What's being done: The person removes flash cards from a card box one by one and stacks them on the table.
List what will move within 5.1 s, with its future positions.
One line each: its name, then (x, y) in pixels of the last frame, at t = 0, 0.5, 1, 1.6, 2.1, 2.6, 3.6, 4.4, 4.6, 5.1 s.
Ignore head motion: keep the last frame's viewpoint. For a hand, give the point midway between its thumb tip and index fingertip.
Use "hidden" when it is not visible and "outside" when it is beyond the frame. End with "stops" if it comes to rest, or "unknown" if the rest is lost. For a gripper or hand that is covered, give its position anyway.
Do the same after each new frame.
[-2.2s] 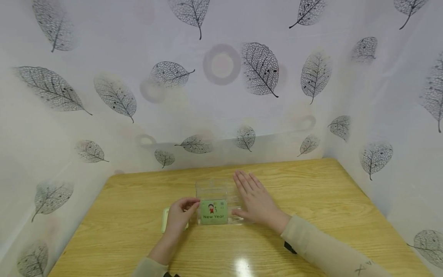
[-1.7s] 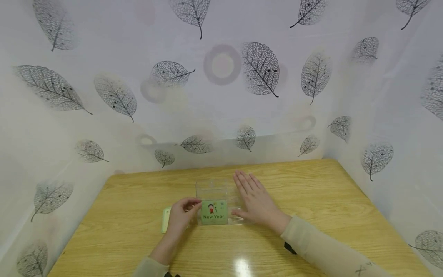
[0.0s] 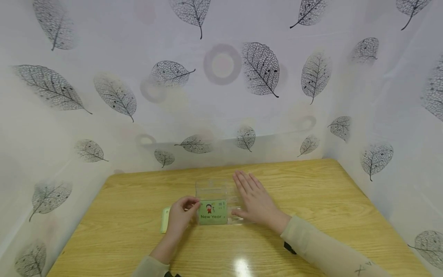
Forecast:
green New Year flash card: (212, 212) (211, 212) (210, 211) (210, 209) (209, 208) (207, 206) (203, 206) (199, 206) (198, 207) (195, 208)
left hand: (199, 204) (198, 203) (198, 202) (197, 200) (197, 199) (193, 197) (189, 196) (185, 197) (184, 198) (181, 199)

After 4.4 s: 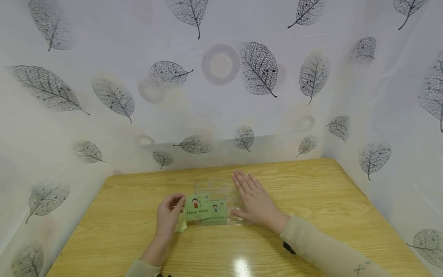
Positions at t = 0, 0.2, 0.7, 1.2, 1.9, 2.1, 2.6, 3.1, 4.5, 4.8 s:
green New Year flash card: (198, 207) (196, 208) (194, 208) (191, 209) (187, 210) (185, 210) (182, 210) (179, 213) (173, 217) (173, 217)
left hand: (184, 198) (183, 198) (180, 199) (177, 200) (172, 200) (170, 200) (168, 201) (164, 203) (159, 208) (159, 209)

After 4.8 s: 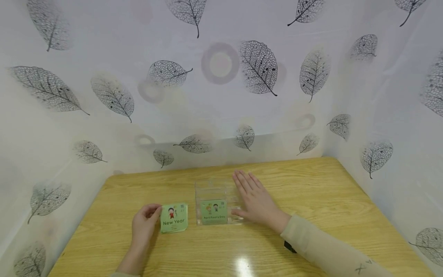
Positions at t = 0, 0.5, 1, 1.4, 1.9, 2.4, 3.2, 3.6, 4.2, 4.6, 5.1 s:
left hand: (160, 208) (159, 209) (159, 210) (159, 209) (159, 209) (159, 209) (161, 207) (164, 206) (171, 205) (174, 205) (181, 206)

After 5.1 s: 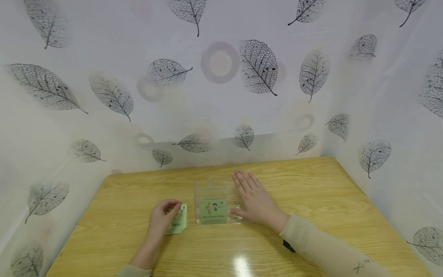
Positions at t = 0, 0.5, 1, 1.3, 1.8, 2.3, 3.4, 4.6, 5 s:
left hand: (180, 205) (185, 205) (190, 206) (193, 205) (196, 205) (197, 203) stops

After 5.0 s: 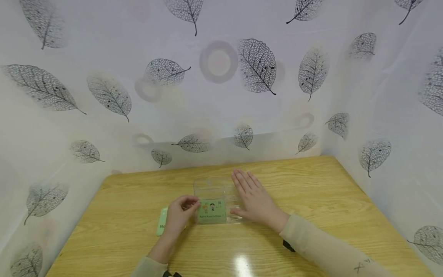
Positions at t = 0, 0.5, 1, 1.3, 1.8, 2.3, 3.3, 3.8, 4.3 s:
green April Fool's Day flash card: (210, 211) (209, 210) (208, 208) (207, 207) (207, 206) (205, 205) (202, 203) (199, 204) (197, 205)
left hand: (199, 203) (197, 202) (195, 200) (194, 199) (193, 198) (192, 197) (188, 196) (185, 196) (183, 197)

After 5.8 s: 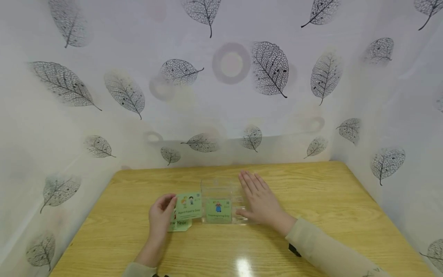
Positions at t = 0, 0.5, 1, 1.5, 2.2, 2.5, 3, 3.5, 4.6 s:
green April Fool's Day flash card: (189, 206) (184, 207) (183, 209) (180, 212) (179, 215) stops
left hand: (175, 197) (171, 198) (169, 200) (167, 202) stops

